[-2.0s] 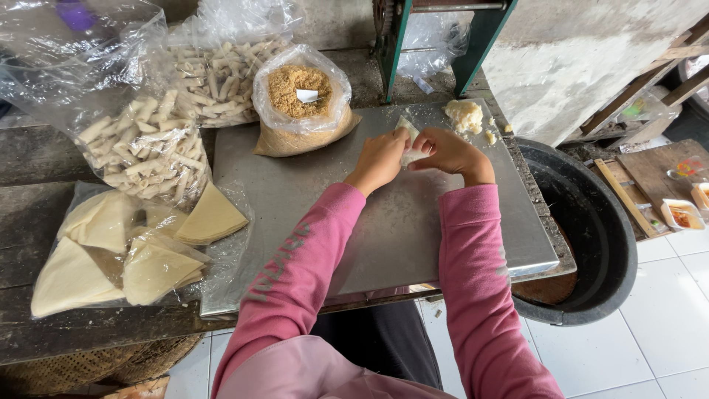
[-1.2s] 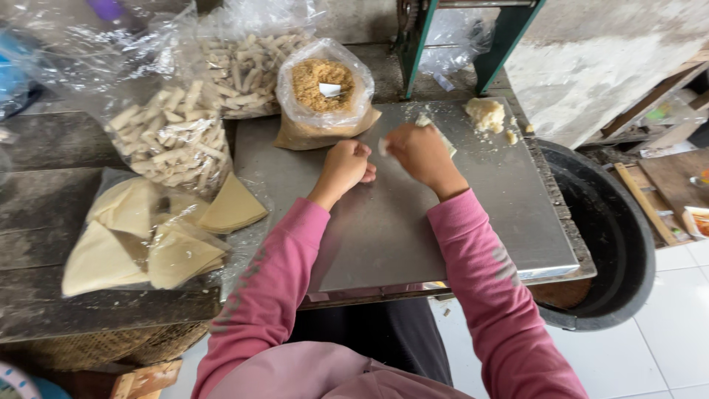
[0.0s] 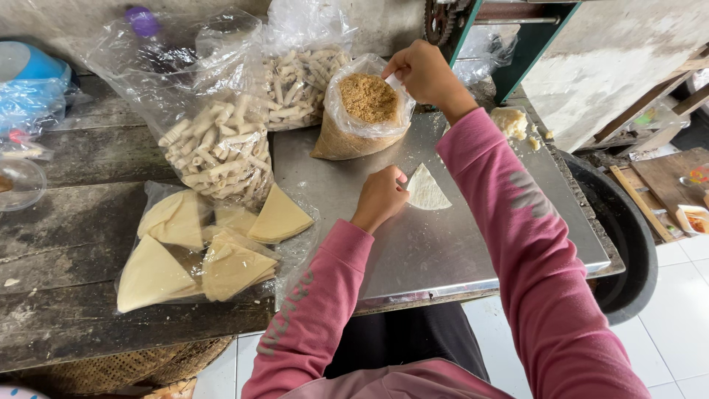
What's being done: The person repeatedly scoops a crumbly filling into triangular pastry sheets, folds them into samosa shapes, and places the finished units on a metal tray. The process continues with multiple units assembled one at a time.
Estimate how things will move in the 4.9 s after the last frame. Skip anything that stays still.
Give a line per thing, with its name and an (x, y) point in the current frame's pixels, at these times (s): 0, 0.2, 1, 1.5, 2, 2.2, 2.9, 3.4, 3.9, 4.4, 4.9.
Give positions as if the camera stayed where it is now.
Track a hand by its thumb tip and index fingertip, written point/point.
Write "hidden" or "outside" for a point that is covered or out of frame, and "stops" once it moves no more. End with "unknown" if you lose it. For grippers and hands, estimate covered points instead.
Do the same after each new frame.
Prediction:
small white scoop: (392, 80) (386, 84) (389, 99) (423, 168) (419, 193) (421, 196) (416, 110) (371, 98) stops
left hand: (403, 192)/(401, 181) (403, 192)/(400, 181) (402, 194)/(399, 186) (403, 196)/(398, 190) (404, 201)/(399, 193) (404, 200)/(399, 192) (409, 198)/(402, 193) (412, 191)/(410, 187) (419, 203)/(415, 190) (420, 203)/(415, 197) (418, 214)/(415, 205)
right hand: (396, 72)/(386, 72) (388, 77)/(388, 69) (385, 83)/(388, 79) (430, 159)/(430, 156) (425, 188)/(424, 183) (429, 189)/(428, 185) (425, 103)/(428, 97) (442, 182)/(449, 175) (446, 199)/(451, 199) (443, 199)/(449, 198) (430, 211)/(427, 200)

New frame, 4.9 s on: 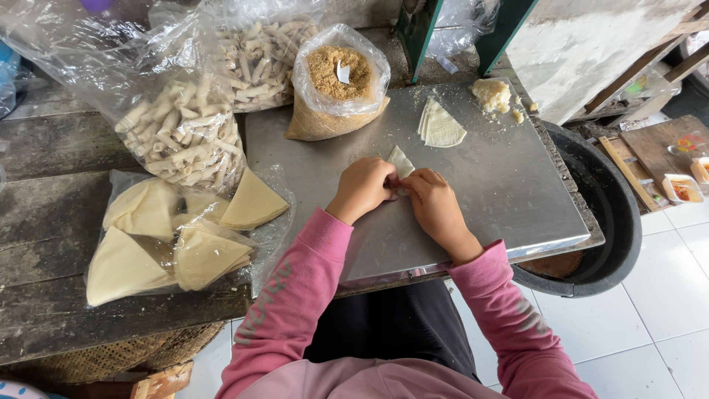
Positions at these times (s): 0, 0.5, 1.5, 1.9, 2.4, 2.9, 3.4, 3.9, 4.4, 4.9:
triangular pastry sheet: (400, 167) (398, 169) (399, 166) (400, 164) (399, 162) (400, 162) (399, 161) (395, 157) (409, 148) (127, 15)
left hand: (395, 194)/(392, 185) (399, 181)/(391, 175) (399, 182)/(391, 176) (398, 171)/(394, 169) (396, 162)/(391, 162) (395, 165)/(389, 165) (395, 161)/(389, 160) (389, 152)/(389, 147) (407, 148)/(401, 145) (117, 2)/outside
right hand: (407, 191)/(403, 181) (403, 175)/(401, 171) (404, 180)/(409, 173) (405, 168)/(410, 163) (405, 165)/(409, 160) (407, 163)/(408, 158) (406, 160)/(405, 156) (411, 163)/(400, 148) (441, 110)/(434, 93) (448, 115)/(449, 109)

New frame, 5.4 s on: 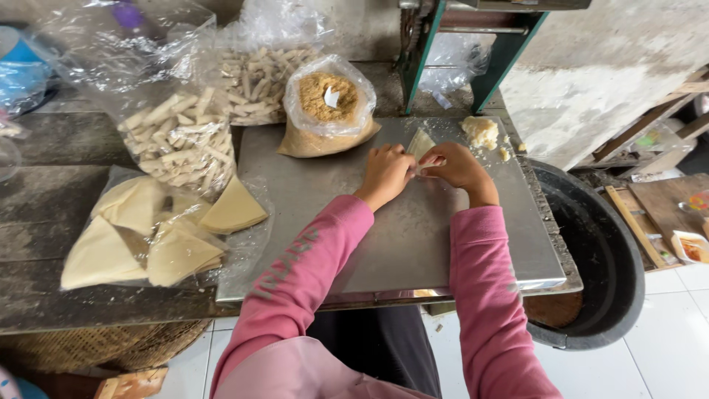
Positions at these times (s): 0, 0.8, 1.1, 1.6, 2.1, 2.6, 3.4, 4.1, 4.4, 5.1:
small white scoop: (331, 98) (331, 98) (331, 98) (331, 98) (323, 89) (341, 87) (306, 79) (328, 92) (329, 89) (333, 84)
triangular pastry sheet: (422, 152) (424, 151) (440, 117) (384, 188) (378, 189) (375, 187) (374, 187) (387, 198) (380, 190) (374, 186)
left hand: (408, 172)/(412, 168) (412, 161)/(411, 156) (401, 162)/(407, 162) (373, 182)/(368, 182) (365, 191)/(359, 183) (363, 189)/(358, 183) (365, 191)/(358, 184) (378, 198)/(374, 190) (368, 193)/(361, 186) (363, 188)/(359, 188)
right hand: (423, 173)/(422, 162) (433, 149)/(433, 144) (441, 124)/(442, 118) (372, 136)/(370, 130) (329, 84)/(327, 80) (349, 77)/(348, 70) (308, 71)/(303, 68) (331, 83)/(328, 80) (332, 77)/(332, 74) (332, 78)/(334, 74)

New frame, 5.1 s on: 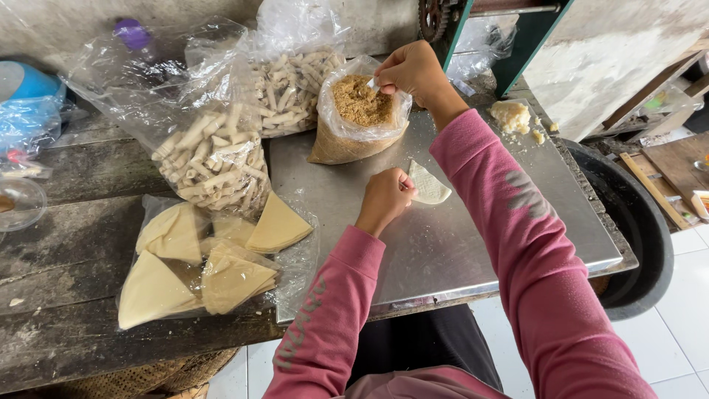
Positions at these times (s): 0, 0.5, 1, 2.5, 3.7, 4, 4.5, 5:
small white scoop: (373, 84) (428, 138) (421, 185) (374, 108) stops
left hand: (415, 189)/(410, 189) (410, 192)/(406, 188) (409, 196)/(405, 186) (421, 196)/(416, 192) (423, 201)/(419, 194) (424, 192)/(418, 189) (421, 190)/(415, 186) (421, 186)/(411, 187)
right hand: (378, 78)/(379, 74) (439, 129)/(439, 126) (430, 180)/(429, 175) (450, 195)/(456, 190) (435, 200)/(432, 183) (428, 202)/(427, 193) (427, 191)/(432, 185) (423, 186)/(429, 182)

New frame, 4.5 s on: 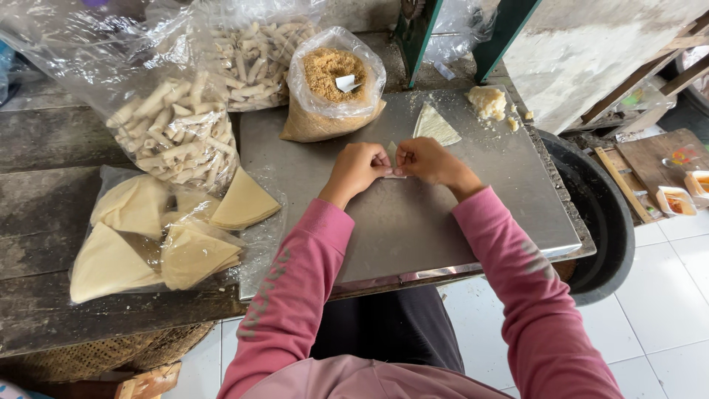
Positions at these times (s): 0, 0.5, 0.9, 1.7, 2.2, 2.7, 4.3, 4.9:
triangular pastry sheet: (393, 163) (391, 158) (392, 158) (391, 154) (390, 163) (382, 149) hidden hidden
left hand: (390, 170)/(384, 166) (390, 166)/(380, 166) (390, 165)/(382, 164) (385, 155)/(382, 154) (385, 166)/(380, 165) (376, 143)/(373, 135) (198, 8)/outside (408, 136)/(405, 132)
right hand: (396, 171)/(401, 166) (393, 166)/(400, 163) (396, 165)/(399, 160) (395, 155)/(399, 151) (395, 159)/(400, 158) (387, 126)/(399, 121) (429, 127)/(434, 121) (423, 140)/(428, 133)

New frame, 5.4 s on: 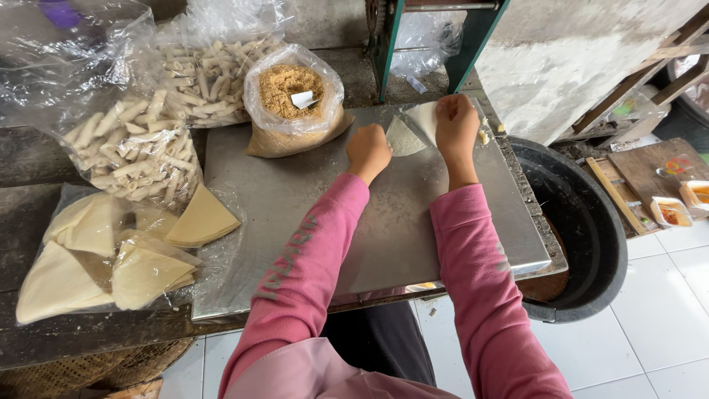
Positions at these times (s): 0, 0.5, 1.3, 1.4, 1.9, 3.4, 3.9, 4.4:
small white scoop: (302, 100) (302, 100) (302, 100) (302, 100) (305, 102) (306, 90) (341, 141) (335, 192)
triangular pastry sheet: (427, 120) (441, 128) (375, 183) stops
triangular pastry sheet: (402, 140) (407, 138) (337, 192) (336, 192) (332, 193) (331, 193) (331, 194) (328, 198)
left hand: (387, 147)/(379, 142) (392, 130)/(392, 127) (320, 193)/(315, 189) (320, 195)/(314, 191) (318, 194)/(312, 192) (313, 201)/(311, 188) stops
right hand: (440, 107)/(441, 105) (450, 106)/(447, 103) (373, 126)/(372, 124) (360, 113)/(361, 108) (293, 90)/(287, 84) (293, 82)/(286, 81) (338, 138)/(332, 136) (334, 187)/(324, 185)

